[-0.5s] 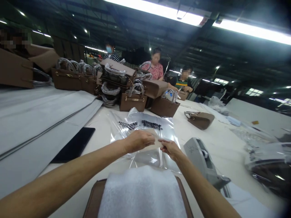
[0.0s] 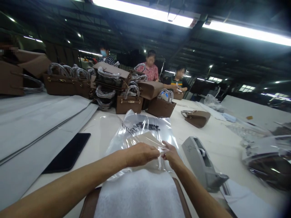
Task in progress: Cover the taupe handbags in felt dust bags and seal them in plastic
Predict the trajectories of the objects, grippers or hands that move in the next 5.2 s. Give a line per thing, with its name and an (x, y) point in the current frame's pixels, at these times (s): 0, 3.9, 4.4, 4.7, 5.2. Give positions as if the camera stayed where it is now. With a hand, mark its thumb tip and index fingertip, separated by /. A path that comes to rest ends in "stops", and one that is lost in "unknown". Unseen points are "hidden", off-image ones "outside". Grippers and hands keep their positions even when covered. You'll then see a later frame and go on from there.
clear plastic bag with black lettering: (139, 148) (145, 142) stops
flat beige folded dust bag: (148, 147) (141, 138) stops
white paper sheet: hidden hidden outside outside (135, 204)
left hand: (155, 157)/(154, 158) (79, 190)/(86, 180) outside/(96, 210) outside/(136, 217) (115, 151)/(120, 145)

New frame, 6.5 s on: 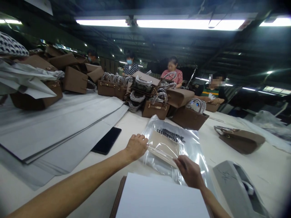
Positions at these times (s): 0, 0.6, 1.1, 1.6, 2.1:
flat beige folded dust bag: (164, 148) (165, 148) (169, 149) (167, 148) (167, 148)
left hand: (149, 147)/(148, 144) (154, 151)/(153, 148) (131, 135)/(133, 133) (139, 143)/(142, 140) (143, 144)/(147, 141)
right hand: (175, 160)/(178, 165) (170, 160)/(172, 163) (203, 184)/(202, 185) unknown

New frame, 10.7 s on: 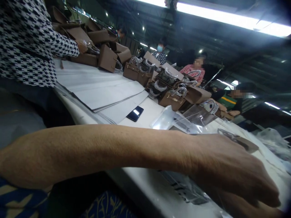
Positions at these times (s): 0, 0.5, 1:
taupe handbag with white padding: (186, 183) (205, 181) (230, 177)
clear plastic bag with black lettering: (186, 182) (206, 177) (232, 171)

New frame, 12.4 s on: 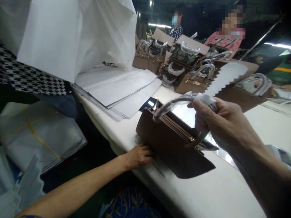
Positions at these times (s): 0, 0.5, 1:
taupe handbag with wrapped handles: (172, 144) (170, 133) (168, 120)
white foam sheet: hidden (191, 108) (198, 93)
right hand: (198, 104)/(196, 112) (212, 109)/(208, 111) (208, 89)/(206, 87)

